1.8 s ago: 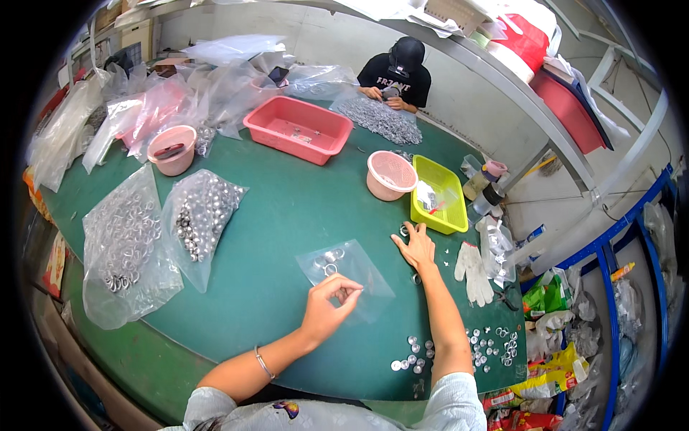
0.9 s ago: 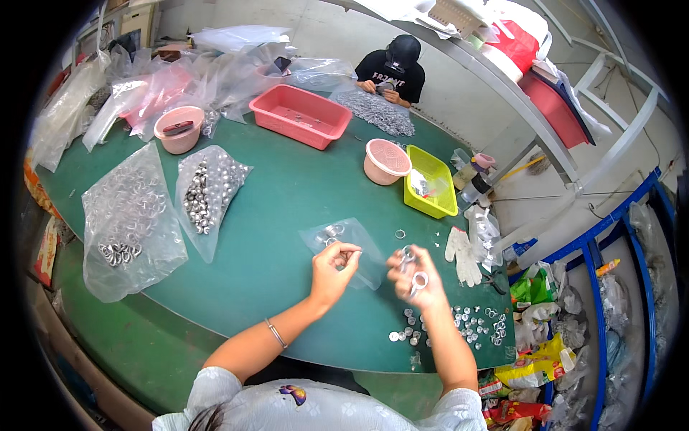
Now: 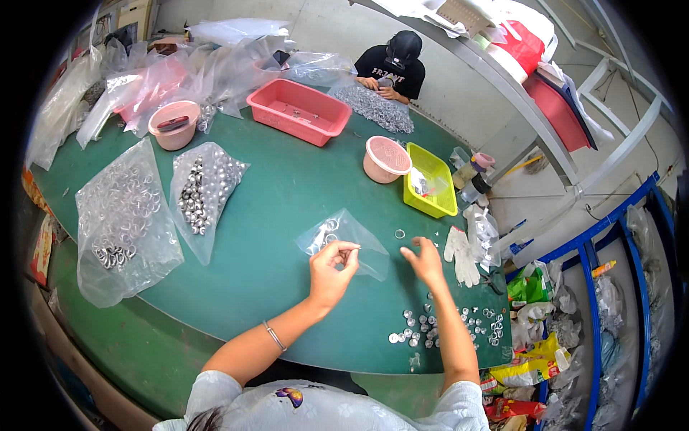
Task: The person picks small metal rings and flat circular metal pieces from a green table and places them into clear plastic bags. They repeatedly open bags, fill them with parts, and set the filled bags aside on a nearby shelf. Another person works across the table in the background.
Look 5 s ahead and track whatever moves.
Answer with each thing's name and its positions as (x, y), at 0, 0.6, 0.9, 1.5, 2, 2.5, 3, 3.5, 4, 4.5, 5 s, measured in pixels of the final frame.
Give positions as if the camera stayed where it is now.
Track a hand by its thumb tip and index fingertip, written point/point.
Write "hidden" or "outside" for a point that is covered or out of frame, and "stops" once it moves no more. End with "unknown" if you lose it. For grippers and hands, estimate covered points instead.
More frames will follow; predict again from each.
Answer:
small clear plastic bag with metal rings: (342, 242) (335, 240) (338, 237) (329, 204) (346, 205) stops
left hand: (354, 254)/(356, 248) (354, 254)/(355, 248) (353, 254)/(353, 240) (341, 143)/(342, 135) (313, 199)/(316, 192) (374, 356)/(394, 322) (215, 347)/(189, 318) unknown
right hand: (400, 251)/(410, 245) (402, 234)/(398, 230) (356, 259)/(358, 240) (457, 335)/(459, 328) (475, 347)/(484, 340) (468, 321)/(479, 314) (381, 345)/(378, 335) (326, 345)/(319, 340) (446, 153)/(451, 136) outside outside

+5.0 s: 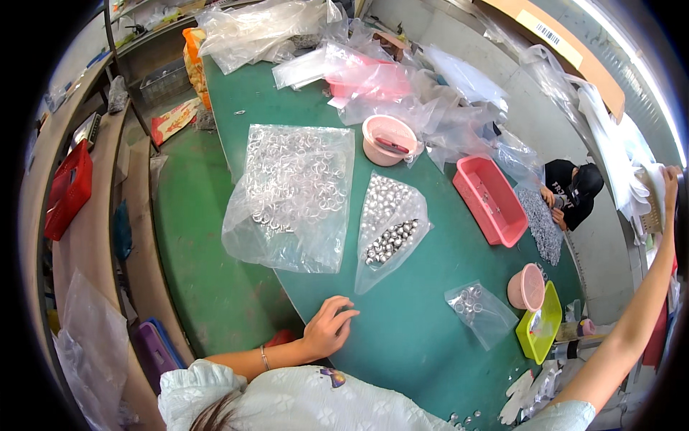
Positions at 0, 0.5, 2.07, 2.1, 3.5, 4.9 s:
small clear plastic bag: (652, 183) hidden outside outside outside hidden
left hand: (346, 321)/(355, 313) (349, 324)/(358, 318) outside outside outside outside

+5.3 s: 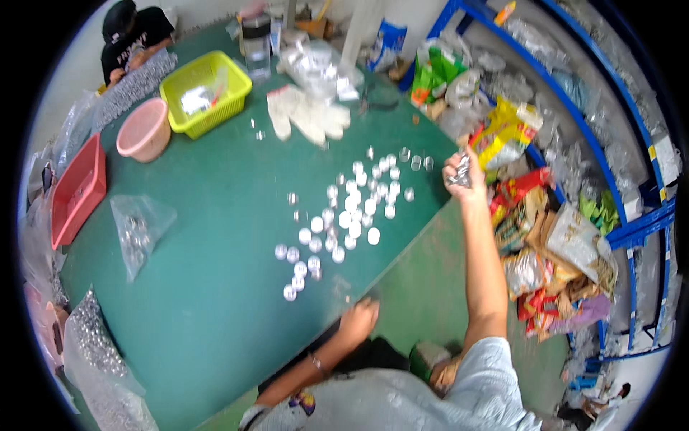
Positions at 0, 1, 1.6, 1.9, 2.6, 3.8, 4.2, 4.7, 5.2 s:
small clear plastic bag: hidden (379, 296) (380, 300) hidden hidden (380, 300) (388, 307) (423, 289) (226, 410)
handful of metal rings: (461, 172) (387, 333) (383, 299) hidden hidden hidden hidden hidden hidden
three metal rings: (417, 162) (417, 162) (417, 162) (417, 162) (452, 184) (398, 307) hidden hidden hidden
left hand: (377, 311)/(374, 309) (383, 317)/(386, 309) (384, 314)/(387, 309) (378, 309)/(379, 302) (375, 307)/(375, 301) (385, 313)/(386, 307) (385, 316)/(386, 309) (418, 342)/(398, 290) outside/(256, 413)
right hand: (469, 149)/(466, 161) (385, 311)/(383, 314) (391, 301)/(380, 298) (440, 193)/(451, 174) (450, 179)/(450, 187) (396, 297)/(385, 296) (390, 322)/(392, 317) (434, 325)/(428, 317) (284, 356)/(277, 352)

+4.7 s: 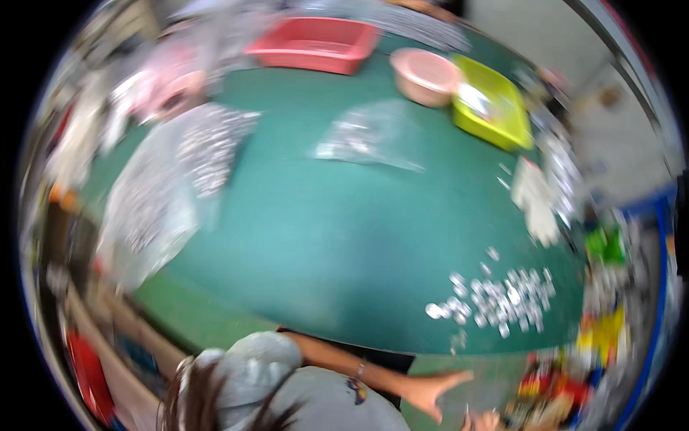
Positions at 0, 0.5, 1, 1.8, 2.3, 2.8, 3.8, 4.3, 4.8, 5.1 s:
small clear plastic bag: (490, 390) (328, 354) hidden hidden hidden hidden hidden hidden hidden hidden
empty clear plastic bag: hidden hidden hidden hidden hidden hidden (469, 244) (401, 204) (314, 255) (314, 255)
left hand: (439, 417)/(469, 374) (317, 385)/(336, 371) unknown
right hand: (469, 417)/(471, 409) (394, 349)/(390, 341) (394, 329)/(393, 323) (435, 351)/(433, 343) (483, 368)/(485, 362) (551, 354)/(559, 340) (421, 302)/(441, 269) (436, 300)/(438, 293) (471, 275)/(487, 264) (438, 308)/(445, 294)

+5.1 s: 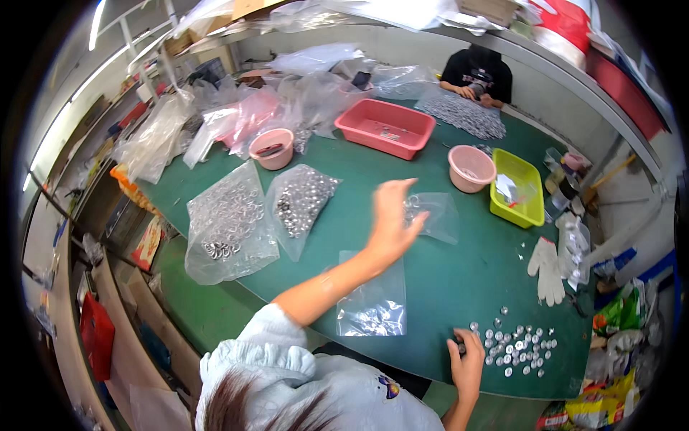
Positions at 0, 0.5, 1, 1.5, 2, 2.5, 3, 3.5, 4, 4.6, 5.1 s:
clear bag of round metal pieces: (299, 203) (296, 195) (320, 134) (569, 292) (609, 350) (592, 343) stops
single metal ring: (494, 319) (494, 319) (494, 319) (494, 319) (494, 319) (494, 319) (494, 319) (494, 335) (428, 274) (455, 241) (425, 228)
left hand: (414, 217)/(405, 185) (275, 192)/(273, 211) (292, 38)/(297, 57) (616, 195)/(611, 197) (646, 315)/(633, 327) (616, 317)/(606, 323) (408, 339)/(414, 330) (366, 333)/(367, 324) (361, 330)/(359, 318) stops
right hand: (454, 342)/(460, 333) (418, 342)/(421, 334) (423, 335)/(425, 328) (463, 382)/(477, 370) (501, 407)/(510, 402) (552, 363)/(558, 360) (502, 338)/(518, 325) (497, 338)/(493, 329) (432, 283)/(432, 267) (452, 246)/(453, 237) (422, 230)/(426, 221)

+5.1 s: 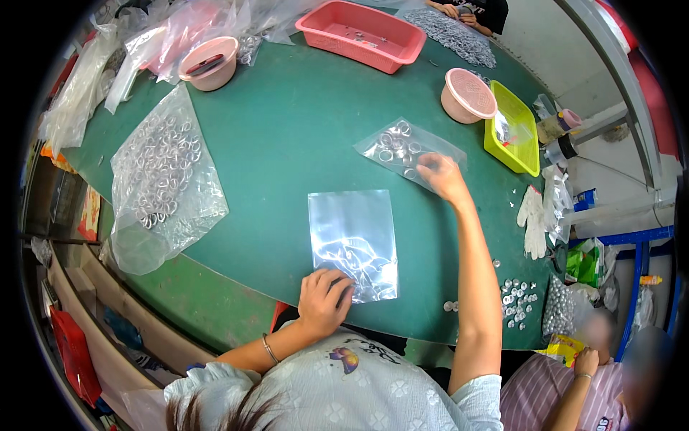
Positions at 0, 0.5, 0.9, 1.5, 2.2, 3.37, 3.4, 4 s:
single metal ring: (421, 164) (414, 165) (413, 164) (423, 239) (274, 324) hidden hidden hidden
left hand: (348, 290)/(350, 281) (348, 291)/(351, 282) (347, 292)/(351, 283) (346, 288)/(347, 277) (269, 338)/(255, 329) unknown
right hand: (417, 166)/(420, 154) (411, 167)/(413, 162) (408, 176)/(416, 158) (432, 241)/(422, 228) (286, 320)/(279, 305) (266, 299)/(265, 291) (265, 299)/(264, 291) (253, 306)/(251, 298)

